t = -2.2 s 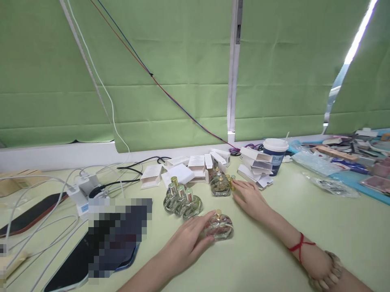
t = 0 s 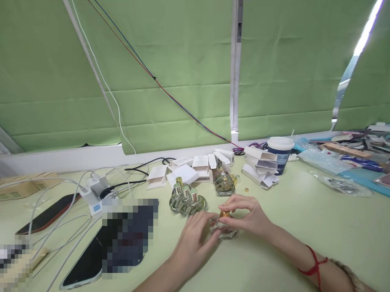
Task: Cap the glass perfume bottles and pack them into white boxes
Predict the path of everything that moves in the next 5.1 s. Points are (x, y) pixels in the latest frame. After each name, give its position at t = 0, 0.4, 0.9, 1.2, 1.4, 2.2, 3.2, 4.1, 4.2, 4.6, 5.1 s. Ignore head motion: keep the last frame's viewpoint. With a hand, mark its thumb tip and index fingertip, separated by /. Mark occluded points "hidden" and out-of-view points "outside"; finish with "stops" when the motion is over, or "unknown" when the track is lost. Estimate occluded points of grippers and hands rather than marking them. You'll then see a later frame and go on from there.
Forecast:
pink glass perfume bottle: (224, 229) (220, 224) (202, 215) (201, 211) stops
gold bottle cap: (225, 214) (222, 212) (207, 203) (201, 198) stops
amber glass perfume bottle: (224, 186) (224, 186) (224, 186) (224, 186) (224, 191) (226, 222) (228, 221) stops
small gold collar ring: (246, 190) (246, 190) (246, 190) (246, 190) (246, 190) (246, 190) (225, 199) (227, 207) stops
left hand: (218, 231)/(219, 221) (215, 226)/(212, 219) (202, 217)/(196, 216) (198, 214)/(193, 204) (198, 214)/(195, 205) (215, 238)/(216, 231) (213, 245)/(222, 235) (213, 245)/(224, 234) stops
right hand: (222, 222)/(218, 211) (220, 220)/(213, 208) (230, 202)/(228, 180) (232, 199)/(229, 180) (230, 199)/(229, 183) (238, 217)/(224, 215) (228, 200)/(223, 197) (228, 208)/(226, 205) (227, 210)/(227, 207) (226, 210)/(226, 204) (225, 213)/(221, 196)

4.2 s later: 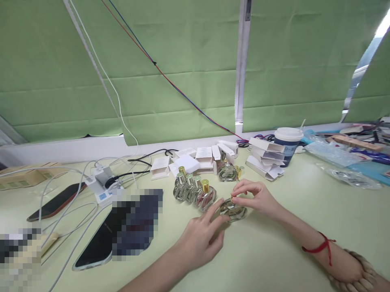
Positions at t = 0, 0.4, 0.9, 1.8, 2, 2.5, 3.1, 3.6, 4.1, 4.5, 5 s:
amber glass perfume bottle: (233, 210) (233, 210) (234, 210) (235, 210) (236, 210) (236, 210) (236, 209) (236, 209) (231, 201) (230, 188) (204, 175)
gold bottle cap: hidden hidden hidden hidden hidden hidden (246, 178) (237, 194) (231, 190) (230, 179) (203, 165)
left hand: (218, 232)/(229, 223) (218, 232)/(228, 223) (218, 232)/(229, 223) (217, 231)/(229, 223) (217, 232)/(228, 223) (218, 232)/(228, 223) (218, 232)/(228, 222) (218, 232)/(228, 222) (217, 226)/(225, 214) (217, 226)/(224, 215) (219, 227)/(225, 218)
right hand: (232, 200)/(231, 197) (231, 200)/(231, 194) (231, 202)/(226, 186) (231, 204)/(232, 202) (232, 204)/(233, 204) (246, 178)/(240, 172) (245, 180)/(240, 172) (233, 202)/(226, 193) (232, 199)/(222, 182) (232, 191)/(232, 185) (226, 202)/(218, 190)

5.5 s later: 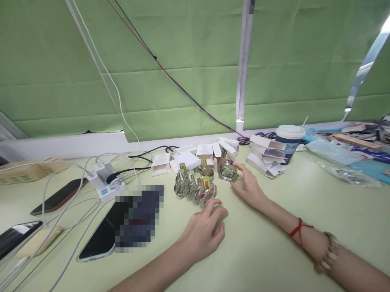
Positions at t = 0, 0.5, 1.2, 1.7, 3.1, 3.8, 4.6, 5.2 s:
green glass perfume bottle: (228, 172) (227, 188) (233, 218) (229, 214) (231, 212) stops
small silver collar ring: hidden hidden (237, 178) (236, 176) (231, 200) stops
left hand: (219, 224)/(226, 216) (217, 220)/(220, 195) (234, 223)/(231, 219) (226, 219)/(227, 202) (231, 220)/(231, 203) stops
right hand: (234, 182)/(234, 165) (237, 197)/(230, 189) (236, 184)/(238, 177) (234, 178)/(234, 174) (232, 203)/(229, 200) (231, 206)/(235, 202) (231, 206)/(232, 199) (234, 203)/(235, 199)

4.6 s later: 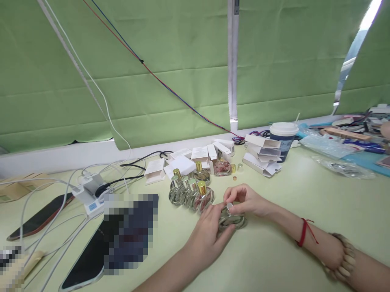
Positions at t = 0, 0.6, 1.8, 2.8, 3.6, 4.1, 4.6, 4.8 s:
silver bottle cap: (240, 167) (240, 167) (241, 167) (230, 192) (233, 203) stops
left hand: (232, 225)/(231, 209) (232, 226)/(230, 209) (231, 225)/(229, 208) (231, 225)/(230, 209) (232, 225)/(233, 211) (234, 228)/(234, 218) (235, 227)/(235, 214) (233, 225)/(233, 209)
right hand: (229, 213)/(230, 205) (233, 209)/(234, 204) (241, 182)/(238, 165) (233, 191)/(224, 185) (230, 202)/(225, 201) (230, 203)/(231, 206) (230, 213)/(232, 206) (229, 217)/(228, 206)

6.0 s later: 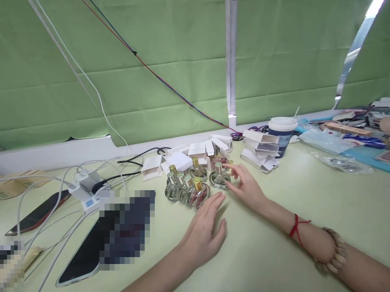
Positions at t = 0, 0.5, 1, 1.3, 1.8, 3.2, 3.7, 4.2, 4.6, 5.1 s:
green glass perfume bottle: (219, 179) (216, 177) (205, 180) stops
silver bottle cap: (218, 167) (215, 165) (203, 171) (199, 169) stops
pink glass perfume bottle: (219, 161) (219, 161) (219, 161) (219, 161) (219, 161) (219, 161) (217, 165) (222, 167) (228, 172) (231, 197)
right hand: (227, 183)/(223, 168) (224, 195)/(218, 186) (224, 207)/(212, 190) (225, 197)/(219, 183) (227, 186)/(227, 172) (226, 189)/(222, 174) (224, 187)/(219, 172) (225, 179)/(220, 176) (225, 178)/(230, 172) (232, 183)/(234, 193)

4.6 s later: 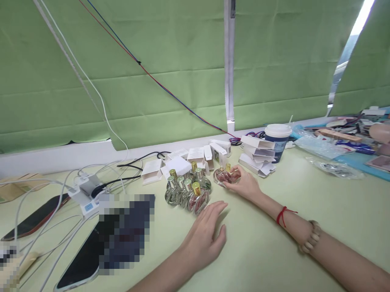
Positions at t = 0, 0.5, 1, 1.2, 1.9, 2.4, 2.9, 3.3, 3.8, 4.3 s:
pink glass perfume bottle: (227, 176) (230, 200) (231, 215) (231, 217) (226, 216) (222, 215) stops
small gold collar ring: (227, 180) (227, 180) (229, 178) (229, 177) (232, 175) (231, 177) (229, 175) (220, 185) (219, 199) (219, 202)
left hand: (221, 227)/(228, 207) (219, 226)/(225, 201) (222, 226)/(222, 201) (222, 225)/(221, 201) (223, 223)/(218, 203) (223, 224)/(221, 204) (219, 220)/(221, 202) stops
right hand: (224, 183)/(229, 176) (231, 187)/(233, 197) (233, 181)/(230, 169) (233, 183)/(230, 172) (235, 180)/(230, 176) (234, 182)/(230, 179) (226, 176)/(226, 176) (221, 187)/(217, 184) (219, 202)/(214, 196) (219, 202)/(217, 199)

